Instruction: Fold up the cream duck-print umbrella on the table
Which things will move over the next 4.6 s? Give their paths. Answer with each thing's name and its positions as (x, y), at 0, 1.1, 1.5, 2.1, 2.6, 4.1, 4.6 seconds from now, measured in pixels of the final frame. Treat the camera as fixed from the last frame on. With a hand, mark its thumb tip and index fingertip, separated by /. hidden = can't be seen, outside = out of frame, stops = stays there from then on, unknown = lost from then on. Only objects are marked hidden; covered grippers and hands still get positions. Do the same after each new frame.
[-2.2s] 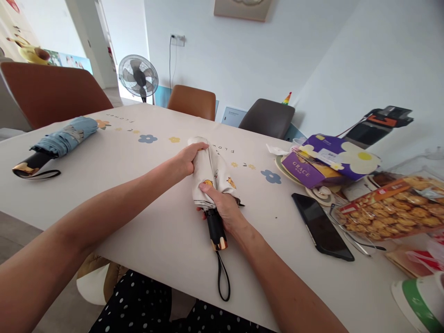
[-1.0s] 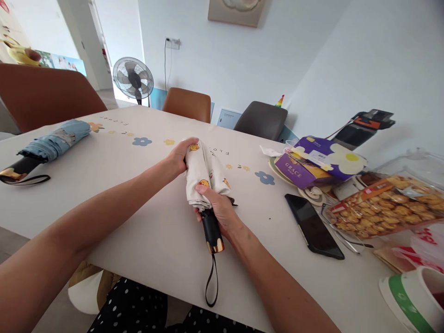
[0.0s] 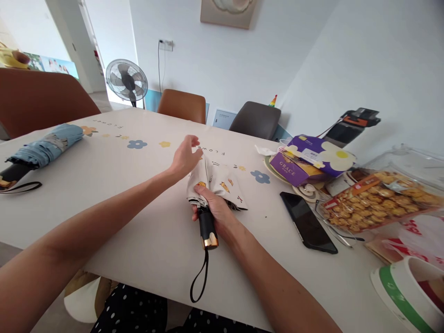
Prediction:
left hand: (201, 152)/(199, 143) (227, 183)/(231, 184) (230, 181)/(231, 182) (237, 168)/(238, 170) (226, 150)/(228, 151) (202, 154)/(208, 153) (201, 156)/(205, 155)

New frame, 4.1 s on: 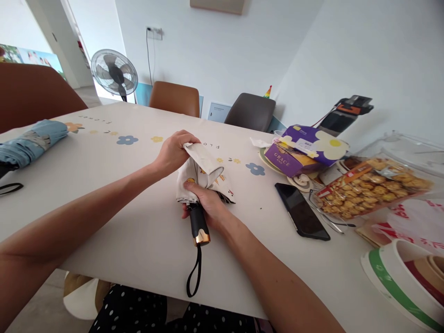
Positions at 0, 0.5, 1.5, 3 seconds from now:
left hand: (194, 146)/(200, 146) (193, 149)/(197, 148) (193, 158)/(200, 156) (194, 161)/(199, 161)

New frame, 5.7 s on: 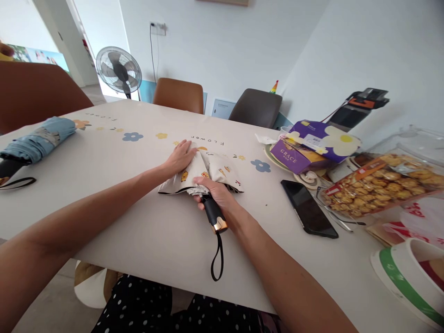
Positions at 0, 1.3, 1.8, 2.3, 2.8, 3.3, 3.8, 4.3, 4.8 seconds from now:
left hand: (195, 148)/(196, 144) (201, 146)/(202, 150) (200, 146)/(200, 148) (198, 137)/(201, 145) (200, 142)/(201, 148) (203, 144)/(207, 151) (204, 146)/(207, 152) stops
right hand: (193, 178)/(196, 184) (189, 183)/(188, 189) (187, 182)/(187, 190) (194, 177)/(190, 184) (191, 179)/(188, 186) (196, 175)/(191, 181) stops

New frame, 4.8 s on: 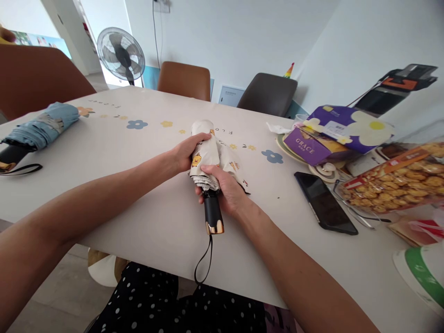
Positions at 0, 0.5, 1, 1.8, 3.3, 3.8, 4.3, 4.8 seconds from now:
cream duck-print umbrella: (209, 169) (209, 169) (209, 169) (208, 168) (211, 162) (212, 161) (225, 156) (230, 156)
left hand: (213, 136)/(215, 143) (213, 136)/(215, 144) (213, 137)/(215, 145) (211, 132)/(216, 141) (207, 151)/(205, 154) unknown
right hand: (203, 166)/(198, 171) (202, 166)/(197, 172) (202, 166)/(198, 172) (201, 169)/(198, 174) (202, 162)/(198, 174) (197, 166)/(196, 173) (214, 158)/(215, 163) (215, 158)/(218, 162)

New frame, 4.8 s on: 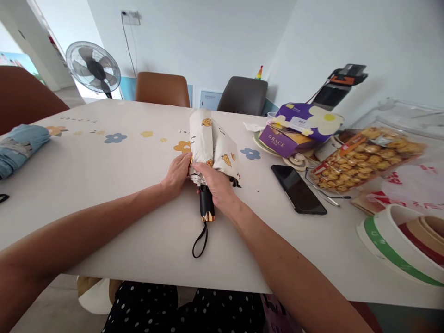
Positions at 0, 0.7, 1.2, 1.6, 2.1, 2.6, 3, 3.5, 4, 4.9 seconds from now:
cream duck-print umbrella: (207, 159) (209, 164) (207, 170) (205, 170) (210, 170) (205, 172) (208, 170) (205, 163) (203, 164) (197, 163)
left hand: (195, 156)/(198, 161) (192, 163)/(196, 158) (214, 149)/(222, 147) (247, 177)/(239, 175) (254, 140)/(241, 147) (224, 171)/(231, 174) (241, 154)/(240, 156) (177, 137)/(185, 129) (173, 147)/(177, 147) (165, 169)/(170, 173)
right hand: (193, 163)/(197, 166) (197, 165)/(197, 167) (191, 167)/(196, 168) (193, 174)/(199, 171) (192, 173)/(197, 173) (193, 173)/(198, 173) (191, 174)/(196, 173) (192, 170)/(194, 172) (192, 173)/(193, 170) (194, 168)/(198, 173)

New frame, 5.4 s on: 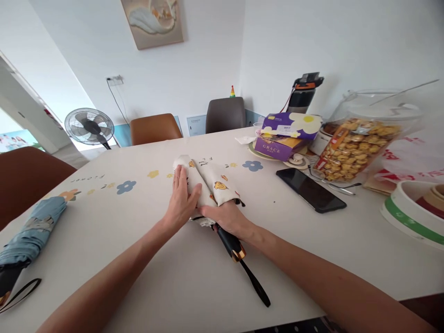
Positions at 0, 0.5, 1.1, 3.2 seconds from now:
cream duck-print umbrella: (205, 194) (191, 195) (180, 191) (195, 195)
left hand: (201, 185)/(190, 167) (185, 175)/(187, 173) (169, 166)/(180, 169) (192, 175)/(193, 175)
right hand: (201, 210)/(201, 200) (183, 212)/(184, 203) (177, 217)/(182, 212) (186, 214)/(189, 215)

